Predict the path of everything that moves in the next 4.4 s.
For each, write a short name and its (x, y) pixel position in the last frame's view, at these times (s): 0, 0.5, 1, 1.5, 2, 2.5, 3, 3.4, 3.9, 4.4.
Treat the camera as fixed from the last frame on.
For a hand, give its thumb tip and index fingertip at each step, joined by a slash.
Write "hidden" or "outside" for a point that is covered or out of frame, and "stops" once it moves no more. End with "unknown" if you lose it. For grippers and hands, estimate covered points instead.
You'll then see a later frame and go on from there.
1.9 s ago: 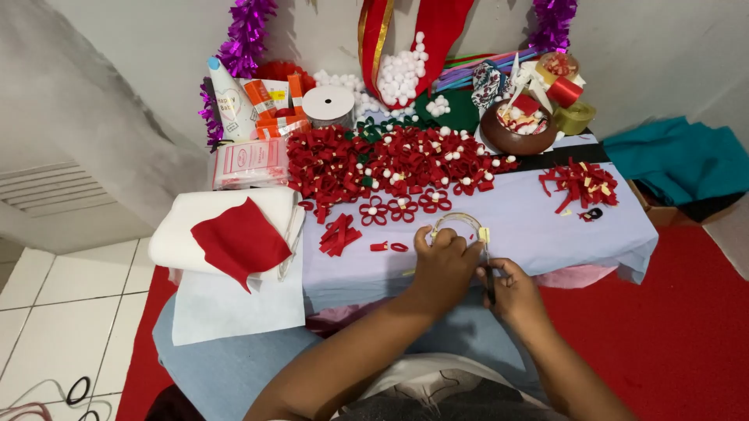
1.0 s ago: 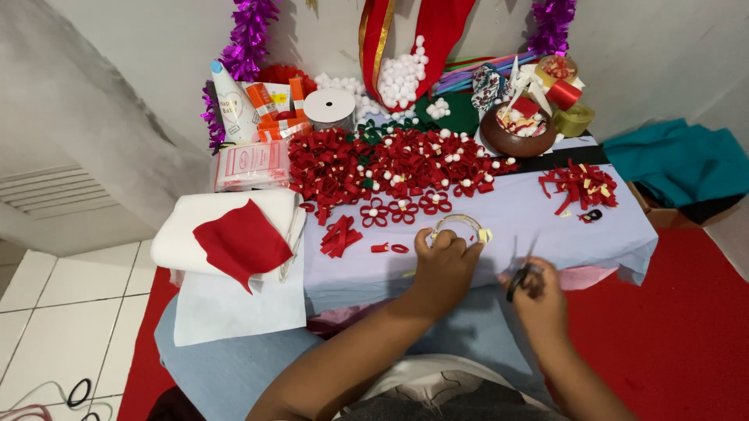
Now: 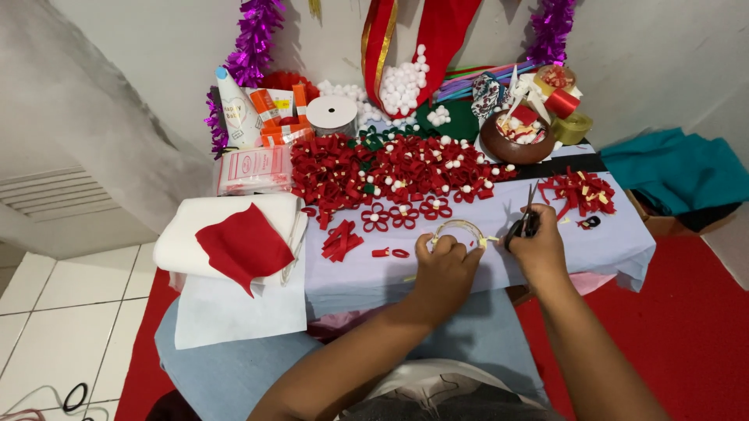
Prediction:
black-handled scissors: (527, 219) (534, 224) (468, 255) (458, 254) (474, 268) (450, 288) (449, 288) (449, 289) (450, 306) (535, 231)
left hand: (472, 257)/(479, 252) (470, 260)/(477, 245) (449, 266)/(449, 252) (434, 272)/(441, 261) (420, 252)/(420, 237) (418, 250)/(416, 229) (418, 251)/(418, 230) (415, 252)/(415, 227) (413, 251)/(412, 222) (331, 239)/(327, 218)
right hand: (502, 238)/(526, 212) (505, 242)/(535, 210) (461, 264)/(469, 235) (453, 258)/(460, 232) (475, 285)/(465, 256) (436, 310)/(445, 286) (437, 307)/(443, 288) (437, 310)/(445, 288) (440, 322)/(434, 295) (533, 251)/(536, 220)

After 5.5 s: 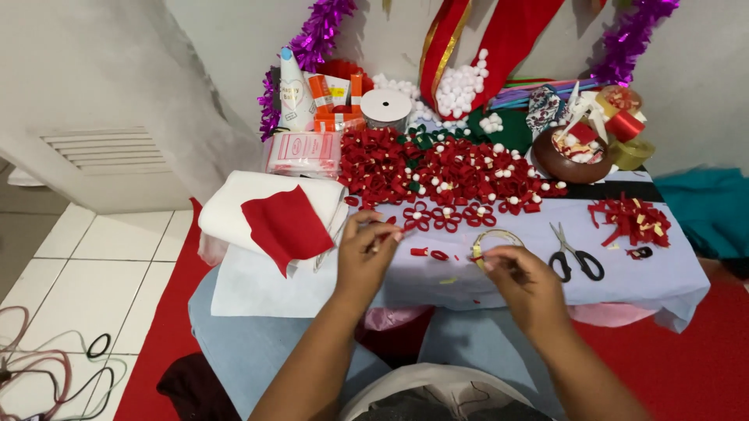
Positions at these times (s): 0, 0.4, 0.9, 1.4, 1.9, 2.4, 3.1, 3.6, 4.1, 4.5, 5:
small red felt strip: (401, 232) (454, 260) (461, 278) (458, 281) (456, 278) (446, 260) (450, 275) (454, 269) stops
left hand: (399, 237)/(398, 230) (445, 267)/(448, 261) (457, 282)/(466, 287) (452, 288)/(461, 288) (452, 285)/(459, 288) (448, 264)/(456, 271) (457, 276)/(454, 254) (449, 270)/(454, 260) (445, 269)/(456, 257) (453, 270)/(460, 254) (454, 272)/(463, 264)
right hand: (485, 268)/(486, 258) (463, 263)/(465, 256) (466, 272)/(461, 268) (466, 269)/(460, 275) (464, 269)/(456, 272) (454, 274)/(455, 267) (458, 278)/(459, 278) (461, 272)/(461, 271) (472, 263)/(475, 254) (475, 270)/(475, 268) (461, 275)/(464, 273)

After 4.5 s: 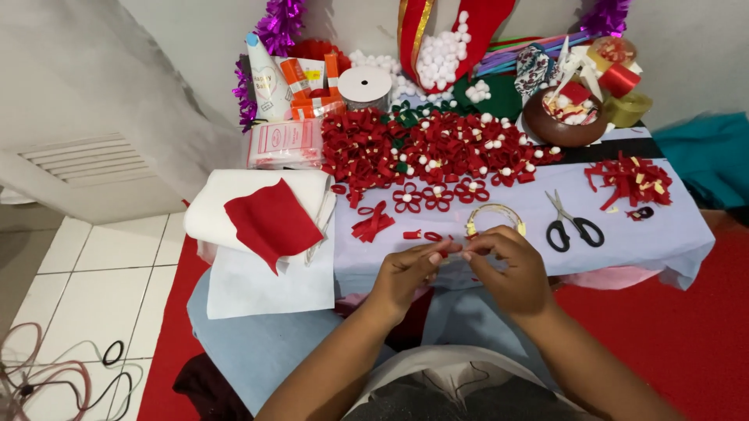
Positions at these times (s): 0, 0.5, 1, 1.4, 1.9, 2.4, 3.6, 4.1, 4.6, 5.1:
small red felt strip: (451, 248) (446, 249) (447, 251) (446, 252) (443, 253) hidden (446, 224) stops
left hand: (443, 254)/(449, 237) (444, 256)/(453, 247) (446, 259)/(453, 246) (450, 261)/(450, 241) (443, 258)/(442, 244) (435, 251)/(434, 245) (381, 232)/(386, 220) (376, 230)/(376, 225) (372, 235)/(364, 228) (393, 240)/(392, 234)
right hand: (465, 252)/(466, 251) (451, 258)/(455, 256) (452, 254)/(456, 254) (450, 255)/(449, 255) (450, 257)/(447, 258) (451, 261)/(454, 257) (459, 222)/(458, 220) (443, 251)/(449, 248) (456, 294)/(455, 286) (454, 276)/(456, 261)

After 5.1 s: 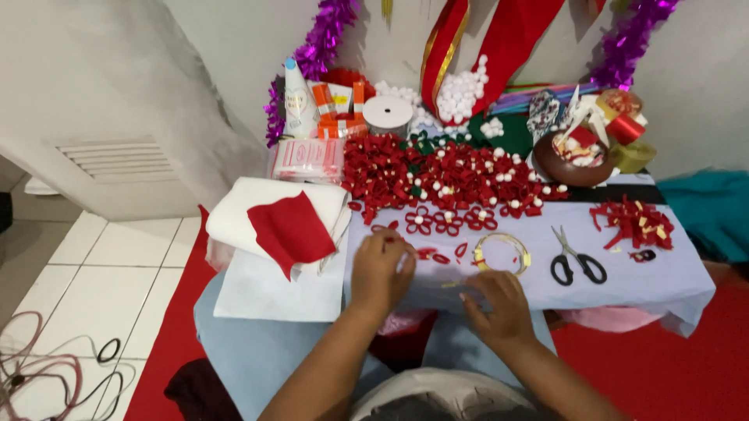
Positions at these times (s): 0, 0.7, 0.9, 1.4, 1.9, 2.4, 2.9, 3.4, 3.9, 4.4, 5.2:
small red felt strip: (387, 243) (439, 262) (437, 267) (434, 270) (433, 266) (440, 270) (442, 271) (450, 278) (440, 272) (415, 250) (431, 260)
left hand: (409, 257)/(409, 252) (427, 271)/(427, 265) (427, 276)/(427, 270) (426, 276)/(432, 262) (425, 267)/(432, 256) (436, 273)/(444, 266) (440, 274)/(448, 267) (449, 287)/(455, 273) (439, 276)/(441, 275) (417, 258)/(421, 255) (428, 266)/(433, 267)
right hand: (464, 298)/(467, 284) (452, 271)/(444, 277) (454, 268)/(444, 271) (448, 277)/(440, 278) (447, 283)/(441, 276) (452, 279)/(450, 274) (453, 278)/(452, 273) (455, 281)/(450, 273) (451, 282)/(450, 277) (441, 288)/(444, 268) (455, 282)/(458, 274)

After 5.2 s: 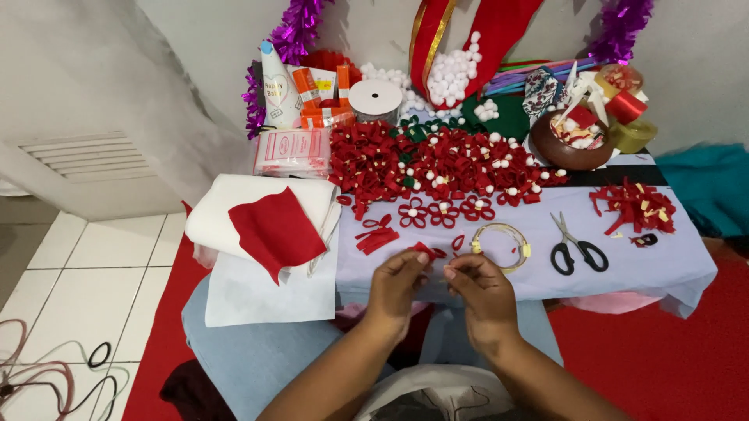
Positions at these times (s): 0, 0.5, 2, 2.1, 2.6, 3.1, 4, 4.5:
small red felt strip: (425, 251) (433, 253) (431, 255) (433, 257) (438, 260) (444, 266) (451, 240) (451, 240)
left hand: (421, 258)/(427, 259) (430, 262)/(437, 262) (434, 266)/(433, 264) (435, 269)/(436, 265) (438, 271)/(439, 265) (442, 270)/(438, 258) (403, 246)/(404, 241) (376, 240)/(372, 226)
right hand: (451, 274)/(454, 265) (449, 270)/(449, 263) (449, 271)/(447, 262) (450, 270)/(448, 260) (451, 271)/(446, 257) (455, 277)/(450, 273) (475, 241)/(472, 238) (480, 267)/(477, 262)

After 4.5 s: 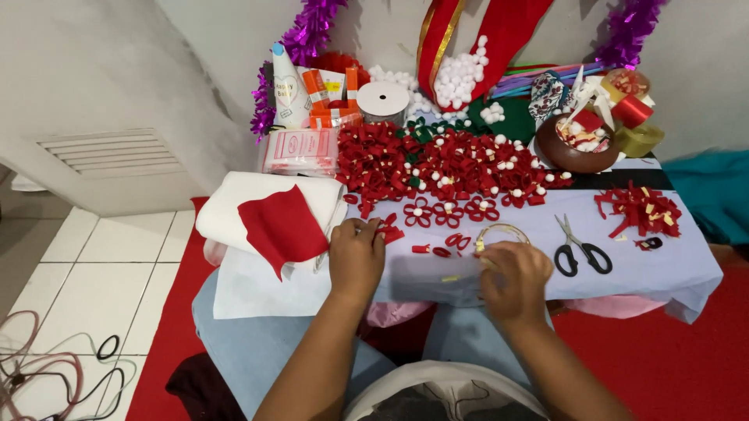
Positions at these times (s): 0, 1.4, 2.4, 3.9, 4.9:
left hand: (380, 235)/(377, 221) (374, 236)/(377, 223) (449, 274)/(465, 278) (529, 283)/(531, 262) (507, 262)/(506, 244)
right hand: (483, 264)/(480, 260) (489, 245)/(486, 244) (538, 248)/(530, 242) (539, 276)/(534, 273) (573, 265)/(588, 248)

